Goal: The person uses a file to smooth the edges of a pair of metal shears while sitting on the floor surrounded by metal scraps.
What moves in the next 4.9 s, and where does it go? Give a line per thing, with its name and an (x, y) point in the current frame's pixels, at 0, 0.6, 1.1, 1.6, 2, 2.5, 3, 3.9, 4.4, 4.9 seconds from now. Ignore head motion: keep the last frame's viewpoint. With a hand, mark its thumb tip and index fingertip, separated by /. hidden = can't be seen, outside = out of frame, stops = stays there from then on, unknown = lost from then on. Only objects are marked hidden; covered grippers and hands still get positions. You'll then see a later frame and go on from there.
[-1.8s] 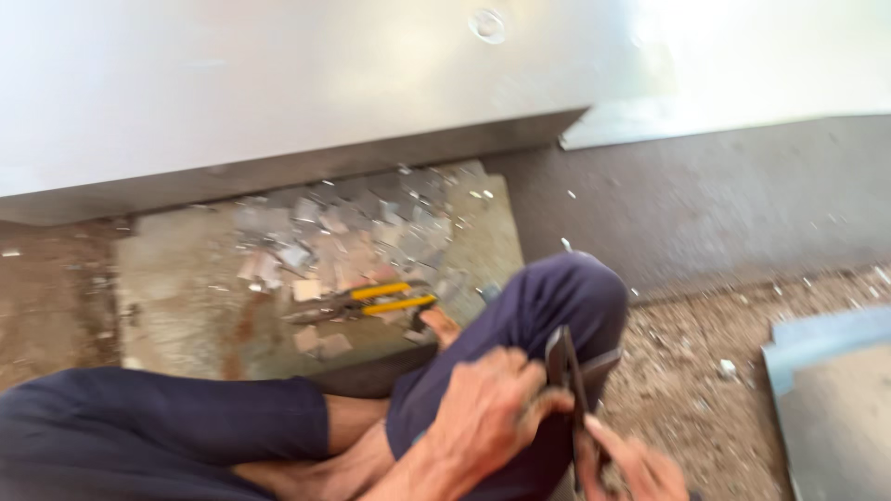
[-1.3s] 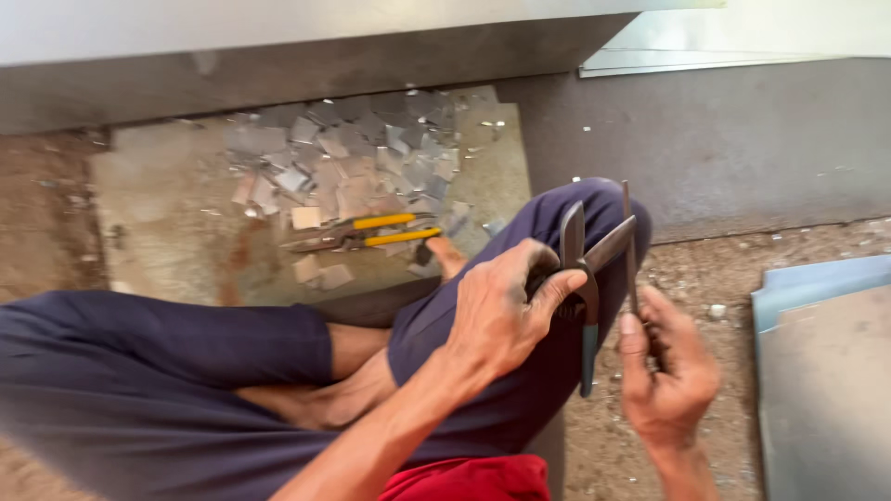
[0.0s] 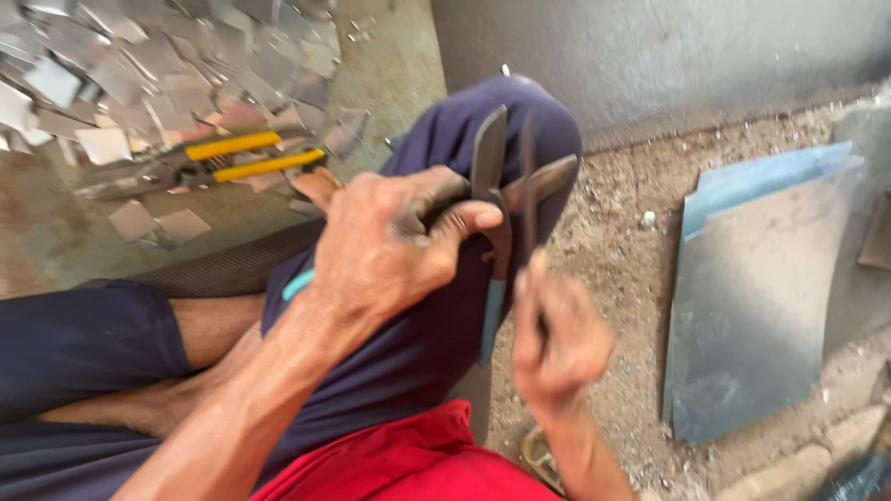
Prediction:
teal-handled metal shears: (490, 209) (494, 214) (496, 206) (493, 205) (499, 203) (508, 196) (507, 188) (493, 190) (485, 191) (484, 184)
thin metal file: (532, 230) (541, 231) (517, 229) (516, 235) (519, 235) (546, 200) (573, 156) (558, 152) (570, 137) (577, 210)
left hand: (492, 209)/(468, 205) (501, 215)/(470, 214) (500, 207)/(469, 202) (502, 205)/(472, 201) (510, 201)/(479, 197) (509, 192)/(478, 193) (513, 192)/(475, 195) (493, 192)/(465, 192) stops
right hand: (527, 272)/(534, 257) (535, 285)/(548, 261) (507, 280)/(521, 259) (503, 282)/(517, 260) (507, 280)/(521, 258) (536, 248)/(546, 234) (556, 218)/(568, 200) (544, 229)/(556, 209) (554, 210)/(572, 181) (578, 233)/(539, 232)

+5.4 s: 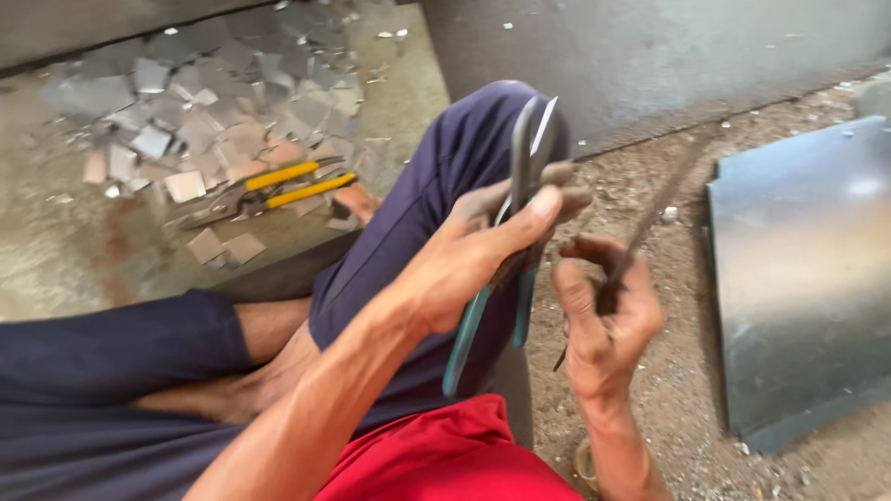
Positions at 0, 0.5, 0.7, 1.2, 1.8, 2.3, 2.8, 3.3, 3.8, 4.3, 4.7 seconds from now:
teal-handled metal shears: (518, 223) (527, 202) (525, 209) (473, 175) (454, 173) (452, 189) (457, 181) (467, 174) (469, 179) (474, 166) (472, 180)
thin metal file: (629, 253) (556, 248) (592, 239) (529, 193) (503, 209) (505, 216) (507, 186) (510, 145) (531, 118) (540, 79) (525, 114)
left hand: (553, 186)/(575, 165) (554, 220)/(539, 207) (537, 233)/(505, 207) (478, 178)/(453, 164) (461, 173)/(445, 163) (457, 184)/(441, 182) (459, 181)/(443, 175) (471, 174)/(449, 174) (476, 181)/(455, 179) (481, 173)/(452, 175) (476, 185)/(450, 188)
right hand: (566, 270)/(572, 251) (506, 289)/(534, 266) (531, 284)/(558, 271) (537, 247)/(553, 216) (506, 250)/(512, 222) (505, 257)/(509, 232) (513, 232)/(514, 204) (523, 197)/(524, 173) (535, 178)/(542, 147) (544, 151)/(548, 130) (530, 186)/(537, 157)

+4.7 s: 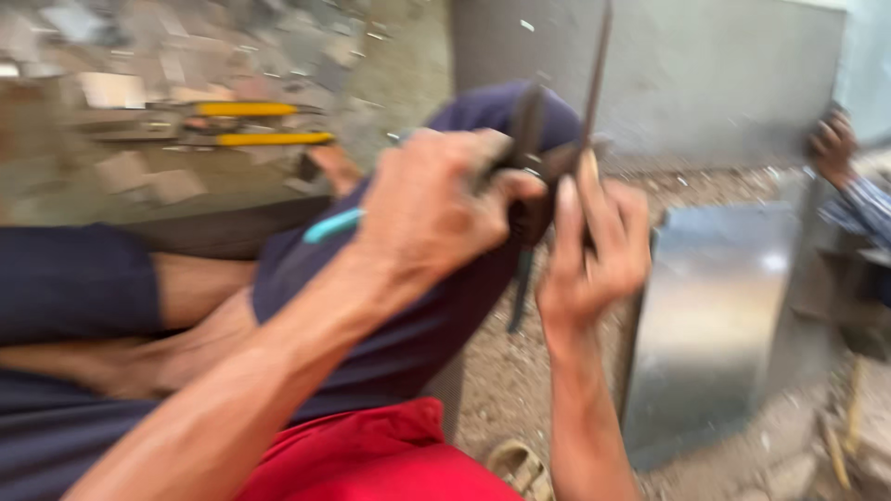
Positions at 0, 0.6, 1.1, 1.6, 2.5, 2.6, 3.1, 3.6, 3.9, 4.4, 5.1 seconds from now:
teal-handled metal shears: (526, 175) (523, 277) (509, 327) (565, 328) (536, 344) (454, 333) (449, 359) (446, 357) (446, 323) (561, 194) (572, 171)
thin metal file: (589, 122) (665, 209) (680, 247) (719, 248) (770, 378) (784, 390) (578, 316) (624, 327) (717, 393) (665, 225) (605, 193)
left hand: (529, 182)/(499, 178) (525, 286)/(494, 242) (504, 329)/(461, 300) (528, 338)/(530, 309) (526, 354)/(497, 331) (461, 342)/(418, 320) (440, 360)/(417, 357) (446, 361)/(414, 353) (447, 329)/(387, 292) (575, 194)/(532, 200) (585, 177)/(540, 163)
right hand: (573, 195)/(589, 168) (611, 250)/(612, 187) (637, 277)/(627, 214) (679, 281)/(655, 239) (703, 336)/(717, 302) (603, 384)/(649, 359) (468, 416)/(515, 397) (467, 431)/(533, 402) (666, 407)/(632, 361) (652, 283)/(667, 231) (589, 236)/(608, 217)

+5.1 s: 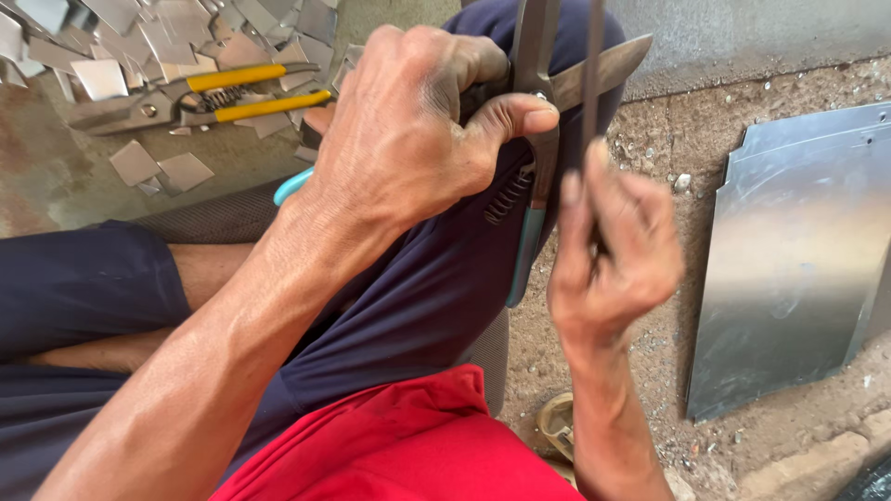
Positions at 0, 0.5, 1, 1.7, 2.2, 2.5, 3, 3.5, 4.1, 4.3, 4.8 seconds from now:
teal-handled metal shears: (537, 100) (521, 97) (508, 84) (574, 166) (534, 205) (552, 226) (556, 236) (540, 226) (540, 220) (541, 217) (529, 214)
thin metal file: (589, 125) (599, 77) (608, 46) (566, 206) (821, 190) (507, 330) (503, 325) (513, 261) (520, 321) (508, 278) (446, 323)
left hand: (553, 106)/(498, 94) (530, 104)/(485, 95) (521, 92)/(478, 87) (585, 195)/(568, 172) (542, 235)/(550, 170) (545, 256)/(550, 198) (539, 259)/(539, 211) (524, 246)/(525, 212) (517, 230)/(524, 198) (524, 233)/(521, 202) (529, 230)/(515, 200)
right hand: (573, 182)/(593, 156) (576, 149)/(599, 114) (587, 125)/(609, 91) (527, 286)/(547, 245) (737, 233)/(754, 199) (491, 429)/(525, 351) (486, 421)/(520, 354) (495, 344)/(527, 280) (515, 413)/(544, 339) (497, 364)/(527, 298) (443, 415)/(469, 344)

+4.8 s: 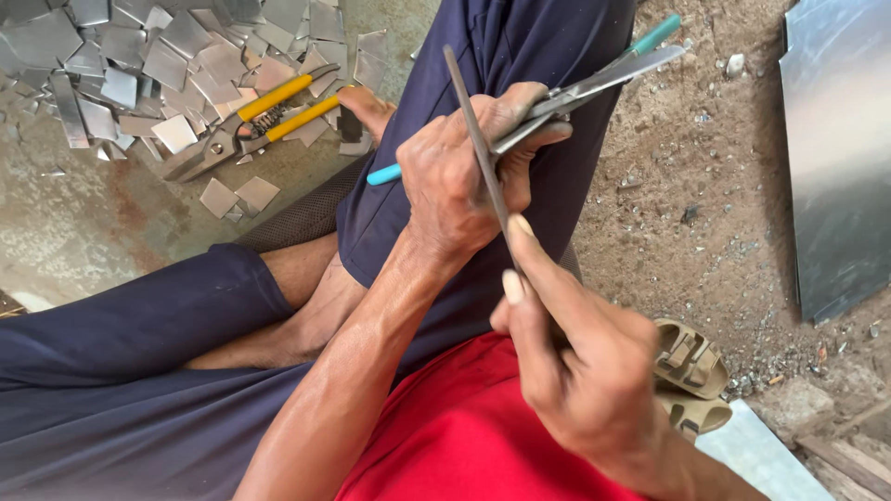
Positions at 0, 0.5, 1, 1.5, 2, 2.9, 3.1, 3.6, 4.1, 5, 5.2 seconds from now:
teal-handled metal shears: (554, 103) (554, 108) (561, 100) (562, 99) (561, 102) (557, 102) (557, 100) (571, 93) (561, 98) (584, 93) (571, 118)
thin metal file: (501, 209) (528, 170) (542, 198) (568, 79) (522, 170) (528, 167) (533, 152) (571, 96) (546, 143) (734, 95) (615, 145)
left hand: (559, 119)/(538, 92) (554, 127)/(537, 94) (559, 125)/(537, 90) (551, 120)/(542, 89) (565, 123)/(547, 102) (560, 125)/(539, 97) (543, 119)/(535, 93) (555, 114)/(543, 100) (553, 115)/(545, 86) (577, 155)/(558, 99) (576, 232)/(550, 140)
right hand: (518, 283)/(524, 219) (542, 253)/(550, 190) (552, 276)/(563, 211) (566, 151)/(576, 97) (531, 258)/(542, 198) (541, 252)/(552, 182) (542, 236)/(550, 173) (572, 171)/(583, 108) (562, 234)/(567, 167) (724, 198)/(724, 112) (614, 190)/(638, 136)

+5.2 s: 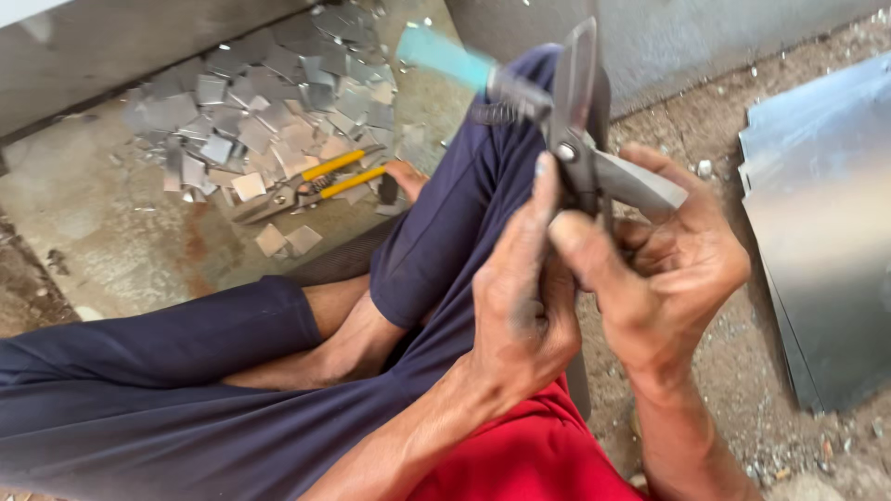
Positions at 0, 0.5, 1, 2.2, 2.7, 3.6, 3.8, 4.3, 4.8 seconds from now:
teal-handled metal shears: (568, 150) (508, 197) (564, 216) (588, 194) (587, 194) (591, 192) (597, 190) (590, 193) (599, 187)
thin metal file: (604, 174) (570, 182) (642, 262) (562, 279) (561, 250) (570, 250) (568, 249) (569, 216) (600, 222)
left hand: (570, 237)/(548, 160) (510, 204)/(486, 171) (563, 237)/(535, 191) (583, 213)/(589, 167) (586, 210)/(588, 167) (589, 209)/(589, 169) (594, 208)/(593, 169) (588, 211)/(588, 169) (596, 202)/(599, 161)
right hand: (602, 207)/(624, 170) (546, 246)/(586, 200) (615, 247)/(635, 230) (569, 355)/(588, 309) (557, 311)/(575, 267) (577, 323)/(599, 282) (569, 312)/(586, 273) (572, 289)/(587, 252) (597, 282)/(614, 243)

